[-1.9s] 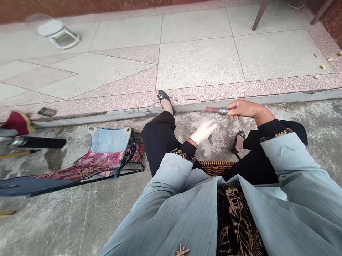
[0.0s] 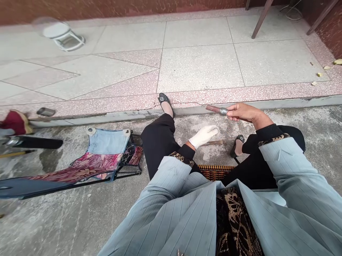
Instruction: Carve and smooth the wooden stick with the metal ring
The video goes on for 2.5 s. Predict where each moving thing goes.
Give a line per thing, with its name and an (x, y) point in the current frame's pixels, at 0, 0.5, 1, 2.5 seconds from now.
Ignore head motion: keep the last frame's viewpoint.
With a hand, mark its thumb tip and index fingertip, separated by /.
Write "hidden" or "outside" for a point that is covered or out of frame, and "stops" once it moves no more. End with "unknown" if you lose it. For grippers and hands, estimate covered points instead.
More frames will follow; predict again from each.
wooden stick with metal ring: (224, 112) (224, 140) (224, 116) (225, 110)
brown sandpaper strip: (214, 142) (215, 140) (207, 149) hidden
right hand: (224, 115)/(223, 118) (229, 142)/(227, 142) (225, 119)/(225, 120) (225, 116)/(221, 117)

